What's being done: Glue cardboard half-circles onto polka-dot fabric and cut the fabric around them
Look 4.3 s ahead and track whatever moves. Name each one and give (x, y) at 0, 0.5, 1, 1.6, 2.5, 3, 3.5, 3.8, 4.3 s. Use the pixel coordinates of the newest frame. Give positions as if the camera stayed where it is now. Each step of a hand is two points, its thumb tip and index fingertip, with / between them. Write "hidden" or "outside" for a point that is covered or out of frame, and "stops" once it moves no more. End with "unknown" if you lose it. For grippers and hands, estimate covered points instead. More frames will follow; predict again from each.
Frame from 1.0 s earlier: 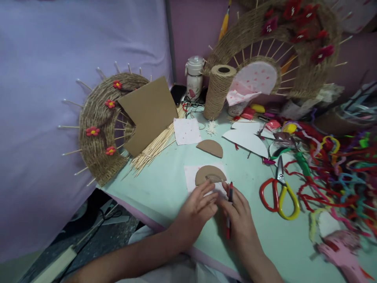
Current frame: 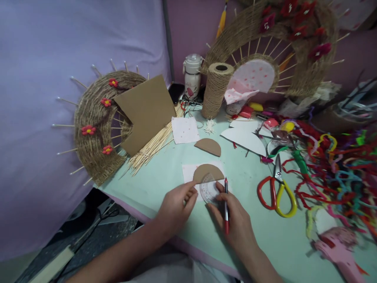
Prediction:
red and silver pen: (226, 206) (222, 202) (220, 203) stops
left hand: (197, 193)/(199, 183) (190, 183)/(202, 176) (190, 183)/(202, 177) (189, 182)/(202, 175) (191, 181)/(203, 174) (194, 176)/(204, 176) (194, 174)/(206, 177) (192, 174)/(206, 177) (195, 171)/(207, 171)
right hand: (212, 205)/(215, 202) (210, 200)/(212, 199) (211, 199)/(210, 199) (208, 201)/(208, 201) (208, 199)/(206, 200) (208, 200)/(207, 201) stops

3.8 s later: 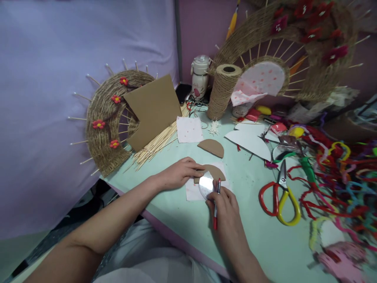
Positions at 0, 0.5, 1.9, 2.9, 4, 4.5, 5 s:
red and silver pen: (217, 204) (217, 205) (216, 205) (213, 206) (212, 201) (213, 202) (210, 196)
right hand: (211, 201)/(207, 201) (216, 204)/(208, 200) (213, 201)/(207, 200) (206, 202)/(204, 201) (203, 199)/(203, 197) (202, 199)/(203, 196) (198, 195)/(201, 192)

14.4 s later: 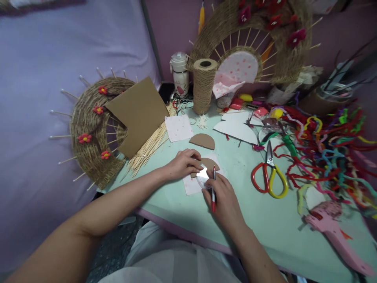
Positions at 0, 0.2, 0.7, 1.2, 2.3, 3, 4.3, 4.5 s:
red and silver pen: (213, 190) (213, 189) (213, 190) (213, 190) (213, 190) (213, 191) (204, 202) (204, 201)
left hand: (199, 169)/(202, 170) (199, 169)/(202, 169) (201, 170)/(201, 159) (200, 169)/(202, 160) (199, 169)/(199, 170) stops
right hand: (206, 188)/(205, 188) (206, 188)/(204, 187) (206, 188)/(204, 188) (205, 189)/(205, 188) (206, 189)/(205, 189) (205, 190)/(204, 189) (201, 195)/(193, 189) (201, 196)/(194, 189)

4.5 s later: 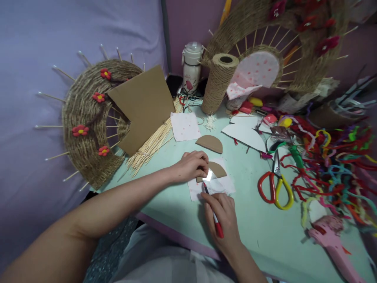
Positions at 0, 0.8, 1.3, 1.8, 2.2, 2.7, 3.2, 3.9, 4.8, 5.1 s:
red and silver pen: (212, 210) (211, 222) (208, 230) (212, 213) (211, 211) (210, 211) (208, 211) (197, 210) (234, 197) (228, 197)
right hand: (209, 203)/(201, 196) (205, 211)/(198, 207) (202, 219)/(195, 216) (206, 206)/(201, 199) (207, 204)/(202, 197) (206, 204)/(201, 196) (204, 204)/(200, 196) (195, 204)/(192, 195) (223, 190)/(221, 188) (218, 190)/(219, 188)

